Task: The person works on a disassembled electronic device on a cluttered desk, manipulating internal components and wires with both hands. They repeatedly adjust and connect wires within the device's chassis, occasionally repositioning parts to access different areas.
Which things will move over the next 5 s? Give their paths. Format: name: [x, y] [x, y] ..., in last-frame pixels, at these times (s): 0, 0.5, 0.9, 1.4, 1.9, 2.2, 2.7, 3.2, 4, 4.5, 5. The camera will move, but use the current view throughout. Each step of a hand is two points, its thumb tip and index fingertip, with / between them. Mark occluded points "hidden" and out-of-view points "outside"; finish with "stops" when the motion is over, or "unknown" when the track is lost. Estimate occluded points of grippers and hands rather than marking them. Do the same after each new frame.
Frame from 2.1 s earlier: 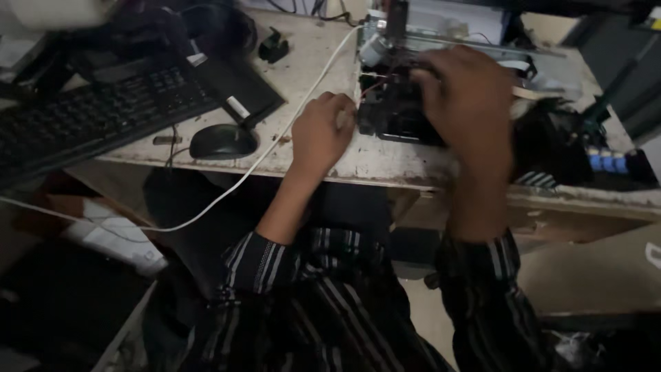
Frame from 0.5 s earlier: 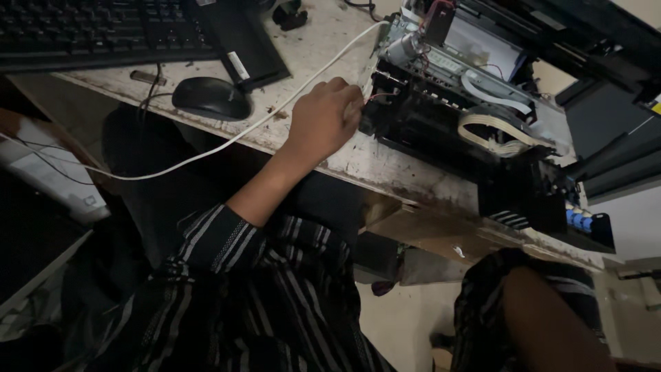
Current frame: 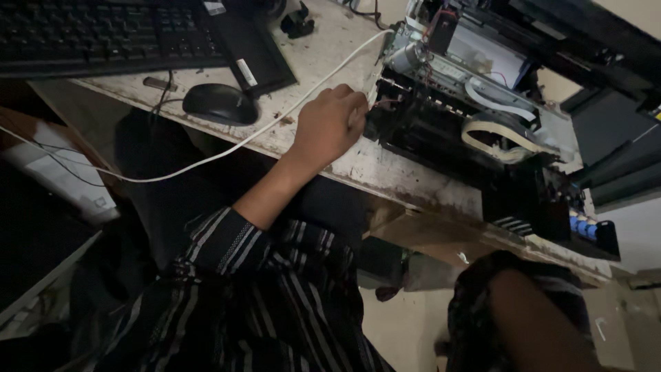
thin red and black wire: [382, 101] [393, 111] [422, 123] [425, 131] [416, 131] [413, 128] [406, 126] [406, 127] [400, 132] stops
black plastic hinged support arm: [400, 121] [400, 121] [400, 121] [400, 121] [400, 121] [400, 121] [398, 134] [400, 135] [402, 136] [403, 138] [404, 141]
left hand: [360, 116]/[364, 107] [369, 126]/[369, 121] [390, 144]/[385, 144] [396, 151]/[391, 150] [394, 148]/[389, 147] [388, 145]/[384, 142] [380, 144]/[379, 142] [378, 150]/[378, 144] [376, 153]/[377, 148] [375, 147]/[374, 145] [375, 142]/[372, 140]
right hand: [551, 217]/[548, 204] [525, 132]/[521, 128] [461, 106]/[464, 117] [437, 151]/[430, 131] [436, 134]/[437, 134] [435, 127]/[419, 111] [413, 123]/[413, 110] [410, 123]/[412, 112] [404, 123]/[408, 115] stops

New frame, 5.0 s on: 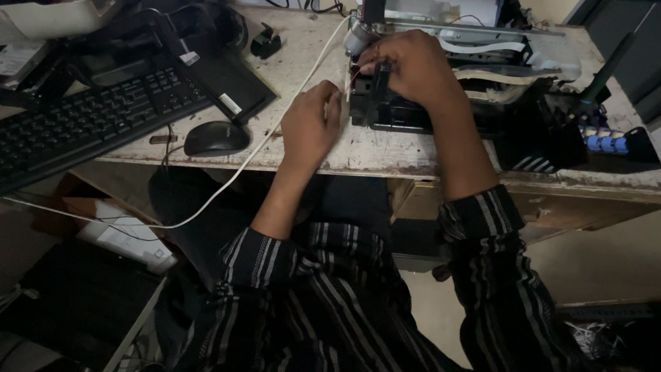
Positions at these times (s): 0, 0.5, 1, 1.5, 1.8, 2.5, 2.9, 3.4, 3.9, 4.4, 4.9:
thin red and black wire: [355, 73] [355, 71] [357, 69] [357, 68] [360, 65] [364, 56] [361, 55] [361, 56] [365, 54] [360, 58] [358, 64]
left hand: [339, 96]/[336, 95] [338, 98]/[336, 93] [341, 99]/[339, 92] [342, 103]/[334, 71] [347, 104]/[334, 70] [346, 105]/[331, 71] [346, 105]/[331, 72] [347, 104]/[333, 73] [348, 103]/[333, 76] [346, 108]/[333, 80] [345, 115]/[332, 87]
right hand: [362, 67]/[363, 60] [361, 72]/[362, 64] [365, 71]/[363, 62] [373, 69]/[366, 62] [377, 68]/[373, 60] [380, 53]/[379, 49] [380, 53]/[376, 48] [383, 56]/[377, 49] [386, 56]/[379, 50] [376, 54]/[370, 49] [387, 66]/[369, 59]

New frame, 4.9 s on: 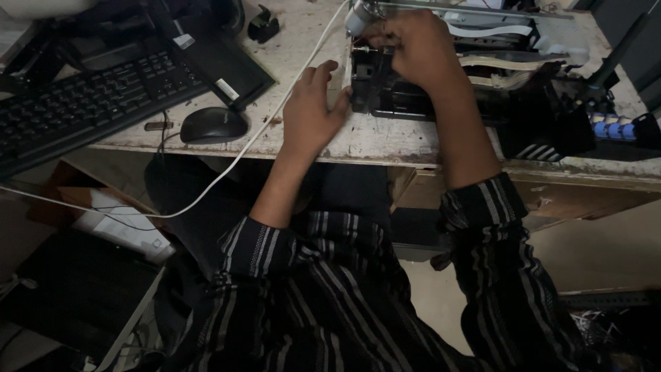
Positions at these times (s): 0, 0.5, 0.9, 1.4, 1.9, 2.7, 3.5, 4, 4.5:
black plastic hinged support arm: [380, 77] [381, 73] [380, 69] [381, 72] [382, 74] [383, 65] stops
right hand: [392, 41]/[374, 33] [391, 45]/[373, 29] [374, 54]/[369, 33] [377, 48]/[373, 34] [392, 18]/[393, 22] [366, 32]/[376, 6] [371, 23]/[375, 2] [359, 38]/[370, 13] [361, 36]/[371, 21]

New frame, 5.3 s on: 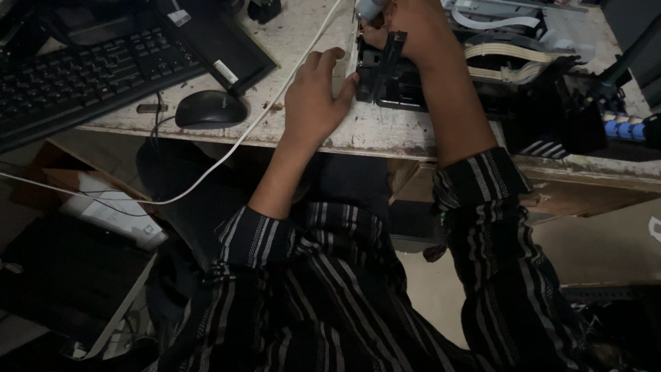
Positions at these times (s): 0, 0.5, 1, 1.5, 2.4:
right hand: [369, 35]/[379, 19] [367, 33]/[381, 23] [363, 28]/[380, 22] [360, 33]/[377, 27] [359, 38]/[369, 28]

